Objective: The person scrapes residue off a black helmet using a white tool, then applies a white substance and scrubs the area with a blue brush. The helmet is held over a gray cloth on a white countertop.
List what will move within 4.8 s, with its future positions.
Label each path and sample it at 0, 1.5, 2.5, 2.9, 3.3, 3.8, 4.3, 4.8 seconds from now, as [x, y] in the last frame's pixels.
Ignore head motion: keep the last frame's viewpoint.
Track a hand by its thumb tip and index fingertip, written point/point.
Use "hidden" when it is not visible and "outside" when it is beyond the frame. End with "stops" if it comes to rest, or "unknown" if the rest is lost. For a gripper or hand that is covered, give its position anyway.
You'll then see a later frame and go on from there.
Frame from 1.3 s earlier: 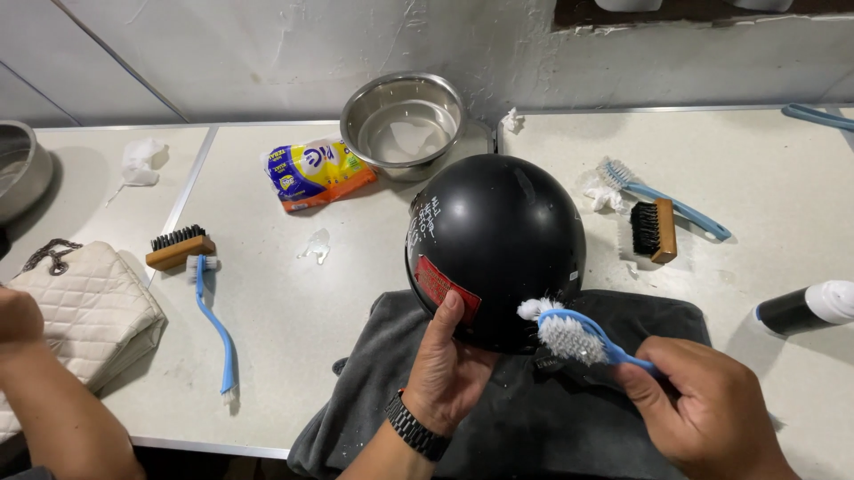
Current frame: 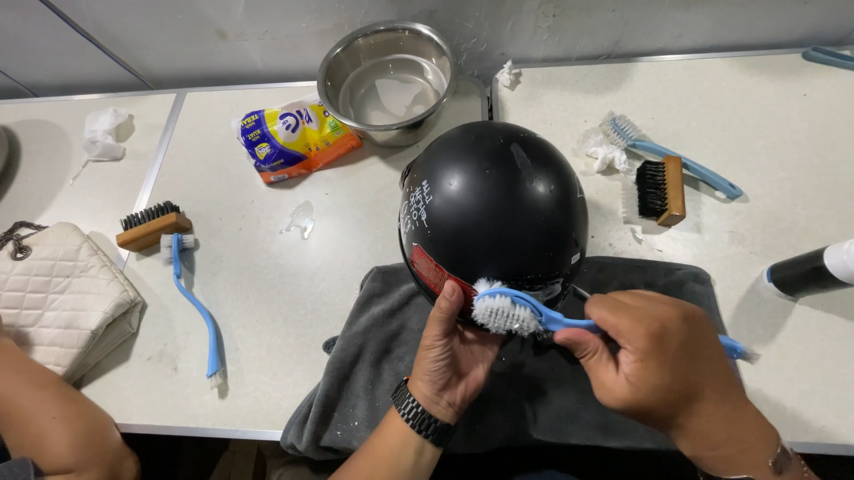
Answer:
black helmet: [494, 224] [492, 216] [488, 213] [482, 211] [490, 208] stops
blue brush with white bristles: [607, 329] [580, 325] [601, 310] [642, 309] [652, 303] [602, 306] [611, 290] [619, 283]
left hand: [454, 283]/[484, 269] [450, 285]/[477, 271] [441, 274]/[469, 249] [429, 268]/[453, 241] [439, 265]/[470, 243] stops
right hand: [561, 331]/[622, 350] [530, 332]/[588, 342] [566, 314]/[619, 330] [601, 312]/[647, 334] [607, 308]/[657, 326] [568, 312]/[620, 322] [579, 294]/[617, 310] [590, 286]/[623, 307]

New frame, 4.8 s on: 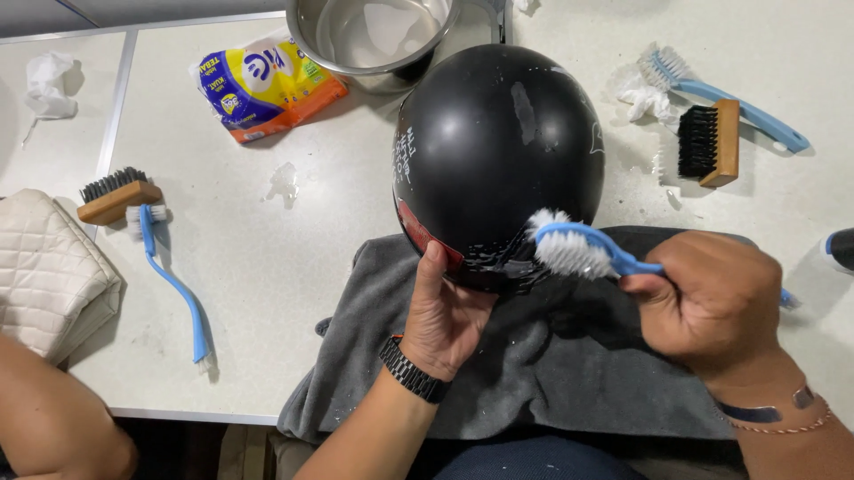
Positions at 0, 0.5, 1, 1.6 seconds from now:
blue brush with white bristles: [659, 271] [637, 289] [617, 295] [617, 294]
right hand: [624, 277]/[660, 297] [607, 295]/[648, 312] [595, 303]/[632, 317] [597, 303]/[635, 315]

